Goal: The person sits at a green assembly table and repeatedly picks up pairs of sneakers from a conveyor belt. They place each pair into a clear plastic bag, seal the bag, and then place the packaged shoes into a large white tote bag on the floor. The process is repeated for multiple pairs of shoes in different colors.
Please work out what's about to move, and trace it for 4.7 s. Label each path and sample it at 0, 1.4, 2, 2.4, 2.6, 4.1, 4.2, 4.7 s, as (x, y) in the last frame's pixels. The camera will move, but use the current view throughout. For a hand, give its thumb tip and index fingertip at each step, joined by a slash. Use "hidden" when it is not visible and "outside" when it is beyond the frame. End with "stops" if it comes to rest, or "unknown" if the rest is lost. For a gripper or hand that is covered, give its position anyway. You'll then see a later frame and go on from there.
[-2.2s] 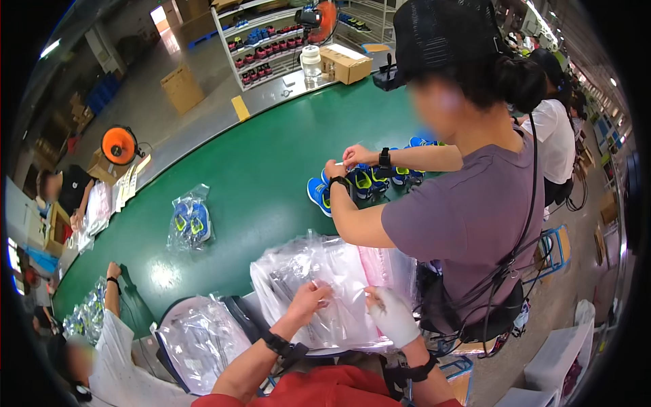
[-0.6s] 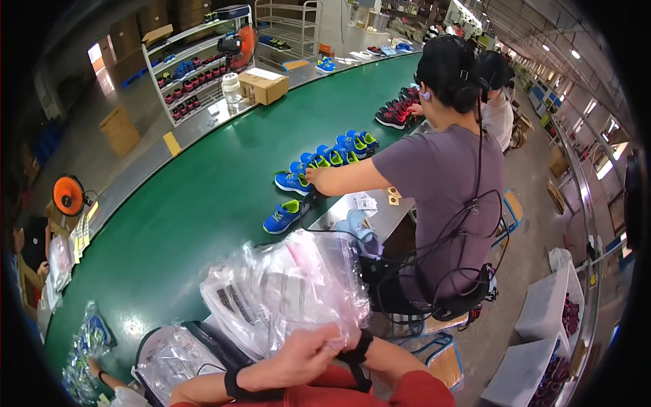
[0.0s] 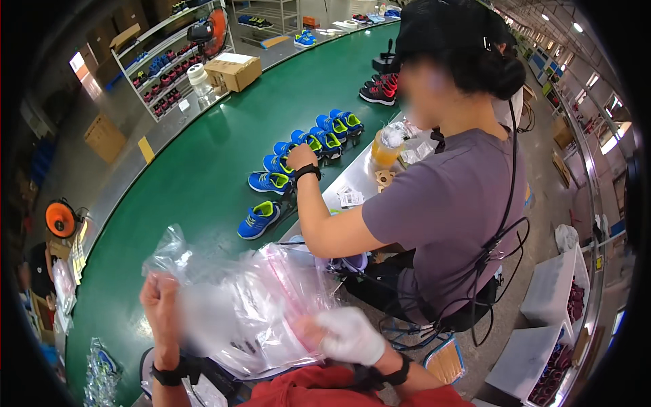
clear plastic bag: (193, 285) (211, 275) (247, 259) (261, 260) (283, 257) (221, 255) (211, 262) (184, 280)
pair of light blue sneakers: (346, 261) (320, 250) (311, 247) (317, 244) (333, 251) (313, 385) (301, 395) (276, 402)
left hand: (169, 280)/(172, 291) (178, 281)/(180, 293) (280, 256)/(288, 234) (286, 251)/(288, 240) (303, 246)/(303, 241) (214, 216)/(219, 218) (198, 225)/(202, 231) (161, 244)/(162, 251)
right hand: (316, 333)/(307, 322) (343, 272)/(342, 260) (337, 267)/(333, 243) (338, 276)/(335, 243) (340, 283)/(335, 248) (387, 390)/(373, 366) (403, 406)/(377, 374) outside/(353, 392)

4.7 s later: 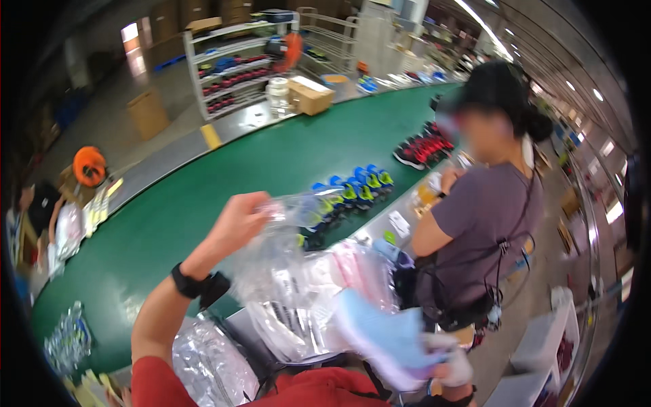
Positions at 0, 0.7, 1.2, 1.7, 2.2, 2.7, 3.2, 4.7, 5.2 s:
clear plastic bag: (280, 249) (243, 236) (254, 279) (226, 281) (154, 239) (171, 261) stops
pair of light blue sneakers: (384, 338) (273, 266) (245, 313) (228, 282) (155, 241) (172, 259) stops
clear plastic bag: hidden hidden hidden hidden hidden (251, 286) (293, 291) (262, 293) (265, 302)
pair of light blue sneakers: (393, 254) (393, 254) (393, 254) (393, 254) (393, 254) hidden hidden hidden (363, 253)
left hand: (276, 212)/(268, 219) (298, 228)/(297, 227) (290, 284)/(289, 280) (267, 320)/(268, 319) (168, 281)/(163, 278) (266, 296)/(273, 295) (251, 266)/(258, 271) (223, 282)/(231, 289) (234, 293)/(242, 300)
right hand: (431, 369)/(416, 351) (279, 317)/(283, 302) (262, 344)/(258, 329) (238, 305)/(237, 294) (173, 286)/(172, 280) (275, 317)/(273, 321) (338, 283)/(342, 268) (374, 252)/(378, 243) (373, 262)/(379, 248)

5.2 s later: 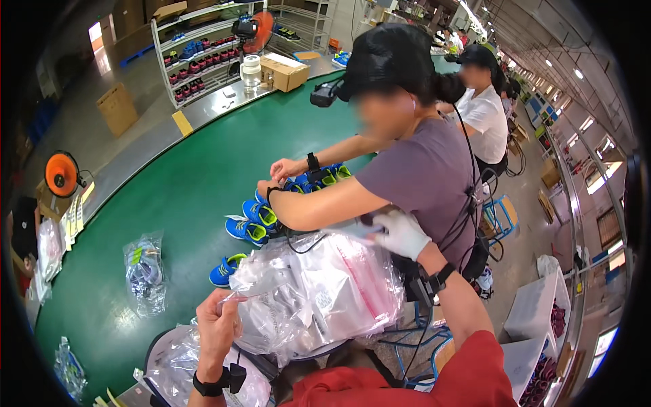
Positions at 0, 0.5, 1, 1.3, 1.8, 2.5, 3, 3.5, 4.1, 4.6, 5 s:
clear plastic bag: (267, 300) (272, 320) (277, 321) (282, 320) (297, 317) (309, 304) (270, 317) (243, 303) (171, 325) (209, 310) (216, 306)
pair of light blue sneakers: (361, 230) (366, 219) (376, 225) (381, 229) (389, 234) (238, 189) stops
blue and lime sneaker: (228, 270) (228, 270) (228, 270) (228, 270) (228, 270) (228, 270) (228, 270) (228, 270) (228, 270) (228, 270) (206, 290)
left hand: (230, 296)/(240, 302) (230, 311)/(238, 318) (230, 309)/(239, 316) (234, 308)/(243, 316) (253, 304)/(260, 311) (270, 296)/(278, 304) (236, 298)/(245, 306) (195, 284)/(207, 290) (155, 313)/(159, 311) (173, 319)/(179, 322) (191, 304)/(178, 302)
right hand: (373, 239)/(376, 223) (371, 225)/(375, 211) (383, 223)/(385, 210) (391, 221)/(392, 210) (389, 214)/(390, 209) (399, 215)/(397, 208) (492, 195)/(485, 191) (360, 315)/(358, 307) (272, 290)/(268, 280) (247, 302)/(231, 295) (285, 225)/(281, 216)

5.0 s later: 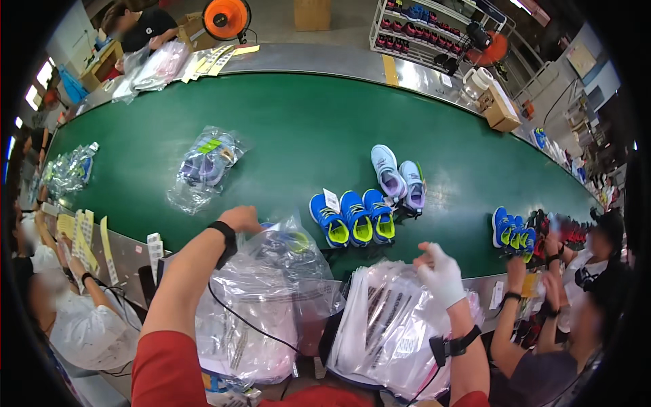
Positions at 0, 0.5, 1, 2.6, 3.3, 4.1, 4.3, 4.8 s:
clear plastic bag: (280, 259) (295, 242) (325, 243) (335, 241) (338, 249) (329, 300) (367, 328) (349, 332)
pair of light blue sneakers: (399, 179) (399, 179) (399, 179) (384, 188) (379, 183) (452, 297) (464, 324) (436, 318)
blue and lime sneaker: (285, 237) (302, 229) (340, 232) (449, 240) stops
blue and lime sneaker: (329, 219) (332, 224) (367, 238) (461, 226) stops
left hand: (259, 237)/(247, 222) (310, 210)/(307, 189) (347, 205)/(348, 204) (355, 211)/(366, 195) (372, 217)/(384, 204) (402, 354)/(419, 340) (424, 372)/(439, 366) (389, 357)/(400, 353)
right hand: (421, 263)/(424, 251) (443, 298)/(443, 289) (445, 308)/(446, 298) (465, 305)/(469, 293) (448, 281)/(452, 270) (447, 338)/(448, 315) (448, 352)/(451, 335) (406, 347)/(408, 340)

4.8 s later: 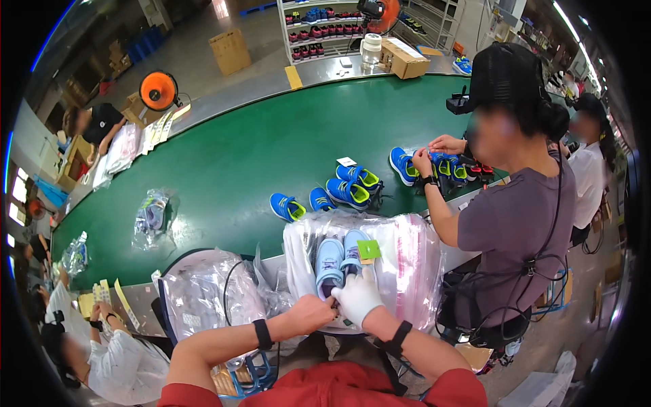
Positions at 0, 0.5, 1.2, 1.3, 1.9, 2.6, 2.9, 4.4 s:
clear plastic bag: (273, 295) (277, 287) (305, 235) (311, 232) (319, 224) (306, 223) (290, 219) (220, 247)
pair of light blue sneakers: (344, 265) (352, 271) (339, 268) (337, 259) (321, 238) (300, 217) (289, 216) (220, 247)
left hand: (324, 316)/(336, 310) (258, 253)/(255, 255) (287, 213)/(290, 211) (282, 207)/(287, 205) (349, 267)/(353, 257) (311, 287)/(312, 286) (301, 267)/(305, 265) outside
right hand: (340, 303)/(341, 297) (349, 322)/(360, 305) (404, 310)/(392, 285) (361, 301)/(366, 284) (336, 293)/(334, 278) (303, 255)/(307, 245) (273, 234)/(277, 233) (456, 389)/(451, 389)

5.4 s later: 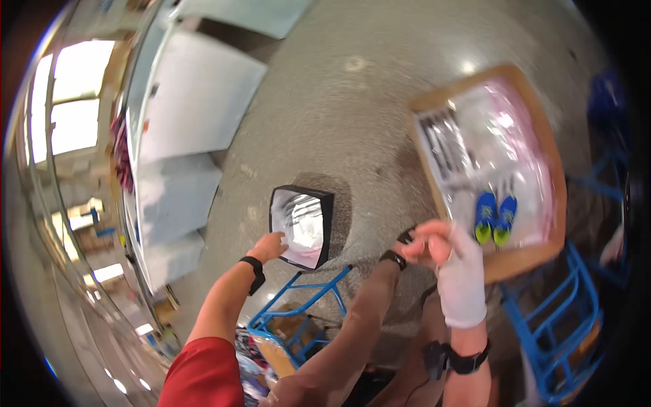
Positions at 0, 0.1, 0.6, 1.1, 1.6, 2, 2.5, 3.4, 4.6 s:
stack of clear plastic bags: (303, 224) (303, 224) (317, 223) (317, 224) (308, 218) (310, 219) (312, 219) (308, 231) hidden
left hand: (287, 248)/(283, 236) (288, 259)/(286, 246) (321, 253)/(321, 243) (317, 250)/(315, 245) (306, 247)/(311, 245) (314, 241)/(317, 240) (317, 242)/(322, 241) (285, 236)/(289, 242) unknown
right hand: (434, 240)/(422, 236) (400, 251)/(395, 248) (372, 260)/(374, 260) (361, 260)/(362, 259) (312, 241)/(319, 234) (321, 241)/(324, 237) (323, 237)/(331, 233) (333, 237)/(343, 229) unknown

